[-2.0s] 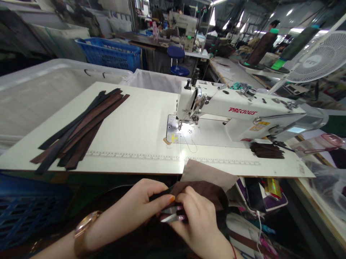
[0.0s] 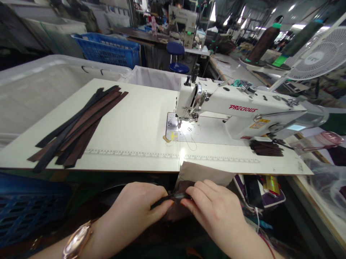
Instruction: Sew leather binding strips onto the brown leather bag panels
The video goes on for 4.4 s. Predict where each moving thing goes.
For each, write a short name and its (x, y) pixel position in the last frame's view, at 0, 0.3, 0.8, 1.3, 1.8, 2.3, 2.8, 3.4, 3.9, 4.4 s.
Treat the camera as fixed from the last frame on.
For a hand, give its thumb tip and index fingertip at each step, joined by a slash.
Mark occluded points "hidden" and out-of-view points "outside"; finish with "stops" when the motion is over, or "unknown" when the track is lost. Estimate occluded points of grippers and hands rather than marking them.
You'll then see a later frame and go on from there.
pink-handled thread snips: (180, 195) (180, 196) (185, 197) (180, 218) (183, 203) (182, 225) (192, 215) (190, 205) (176, 218) (176, 215)
brown leather bag panel: (177, 212) (178, 212) (180, 214) (203, 192) (207, 196) (204, 194) (180, 204) (184, 198) (198, 200) (197, 199)
brown leather binding strip: (164, 199) (164, 200) (164, 199) (160, 195) (172, 192) (168, 197) (162, 203) (164, 200) (159, 199) (160, 200)
left hand: (168, 199)/(159, 209) (169, 201)/(159, 210) (167, 202)/(162, 207) (168, 197)/(162, 206) (174, 193)/(173, 203) (163, 200)/(159, 207) (160, 201)/(151, 212) (165, 200)/(171, 203) (163, 196)/(168, 198) (163, 197)/(167, 203)
right hand: (184, 197)/(188, 196) (184, 198)/(189, 198) (183, 204)/(187, 199) (169, 214)/(177, 210) (167, 201)/(171, 198) (177, 211)/(191, 221) (183, 208)/(196, 216) (184, 209)/(189, 206) (180, 206)/(166, 212) (182, 201)/(169, 207)

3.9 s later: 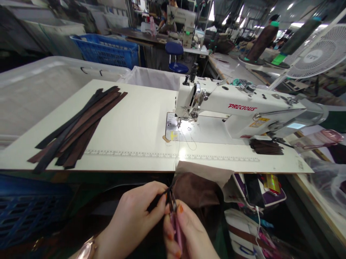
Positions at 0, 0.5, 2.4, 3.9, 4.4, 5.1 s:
pink-handled thread snips: (175, 217) (175, 215) (182, 159) hidden hidden (211, 174)
brown leather bag panel: (197, 199) (197, 198) (160, 205) hidden hidden (173, 189)
brown leather binding strip: (158, 199) (159, 199) (72, 209) hidden hidden hidden
left hand: (162, 196)/(167, 198) (162, 197)/(166, 202) (106, 164)/(114, 157) unknown
right hand: (179, 205)/(166, 211) (181, 200)/(169, 207) (171, 157)/(169, 153) unknown

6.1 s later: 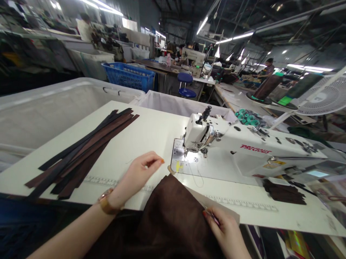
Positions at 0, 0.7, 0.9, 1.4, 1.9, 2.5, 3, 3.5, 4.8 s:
pink-handled thread snips: (213, 217) (190, 201) (178, 191) (182, 191) (180, 195) (183, 194) (182, 195) hidden (177, 204)
brown leather bag panel: (173, 222) (166, 225) (157, 225) (162, 226) (162, 232) (162, 229) (162, 231) (165, 231) (161, 242)
left hand: (160, 162)/(159, 169) (174, 181)/(175, 186) (168, 179)/(161, 184) (167, 184)/(171, 186) (166, 188)/(164, 195) (166, 184)/(170, 187) (169, 189)/(167, 194) (154, 196)/(156, 182) (164, 196)/(163, 208)
right hand: (206, 213)/(208, 222) (188, 202)/(185, 185) (169, 187)/(167, 186) (174, 187)/(170, 189) (171, 191)/(168, 196) (173, 190)/(171, 198) (172, 191)/(173, 201) (181, 181)/(178, 184) (173, 199)/(168, 197)

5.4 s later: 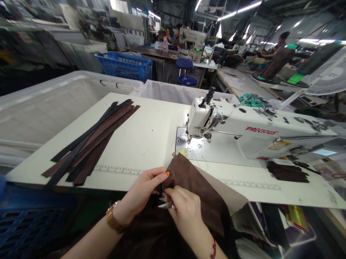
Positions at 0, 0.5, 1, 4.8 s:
pink-handled thread snips: (168, 204) (293, 207) (328, 183) hidden
brown leather bag panel: (181, 186) (187, 193) (193, 200) (194, 161)
right hand: (168, 196)/(164, 195) (310, 213)/(305, 209) (334, 183)/(328, 179) (192, 156)/(188, 144)

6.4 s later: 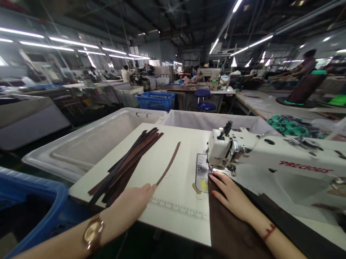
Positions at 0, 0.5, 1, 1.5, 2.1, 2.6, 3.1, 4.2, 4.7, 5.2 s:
brown leather bag panel: (238, 227) (243, 236) (250, 256) (240, 236) (233, 222) (234, 221) (231, 217) (235, 217) (237, 216) (243, 252)
brown leather binding strip: (162, 177) (169, 197) (163, 216) (211, 212) (211, 206) (211, 207) (211, 207) (211, 210) (212, 210) (211, 220)
left hand: (152, 199)/(159, 189) (172, 161)/(180, 159) (158, 203)/(169, 192) (204, 194)/(215, 190) (203, 193)/(213, 191) (204, 193)/(213, 190) (204, 190)/(213, 187) (202, 188)/(213, 185) (202, 189)/(214, 187) (207, 198)/(214, 189)
right hand: (215, 191)/(210, 177) (215, 192)/(211, 177) (216, 192)/(212, 178) (218, 198)/(215, 182) (220, 198)/(213, 180) (220, 197)/(213, 180) (220, 192)/(213, 176) (228, 169)/(225, 176) (226, 174)/(220, 173) (237, 231)/(229, 204)

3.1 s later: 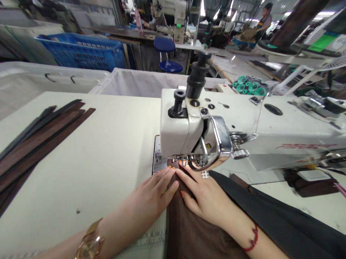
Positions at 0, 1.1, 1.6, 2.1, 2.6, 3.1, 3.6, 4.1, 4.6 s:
brown leather bag panel: (200, 230) (206, 231) (209, 232) outside outside outside outside outside outside
brown leather binding strip: (172, 219) (173, 223) (175, 224) (173, 241) outside outside outside outside outside
left hand: (164, 192)/(177, 184) (161, 189)/(176, 181) (161, 193)/(177, 185) (167, 205)/(178, 188) outside outside outside outside outside
right hand: (186, 190)/(176, 170) (197, 155)/(193, 165) (194, 166)/(185, 164) (207, 240)/(198, 205) outside/(194, 239) outside/(195, 243) outside/(194, 241) outside/(195, 241) outside/(194, 239)

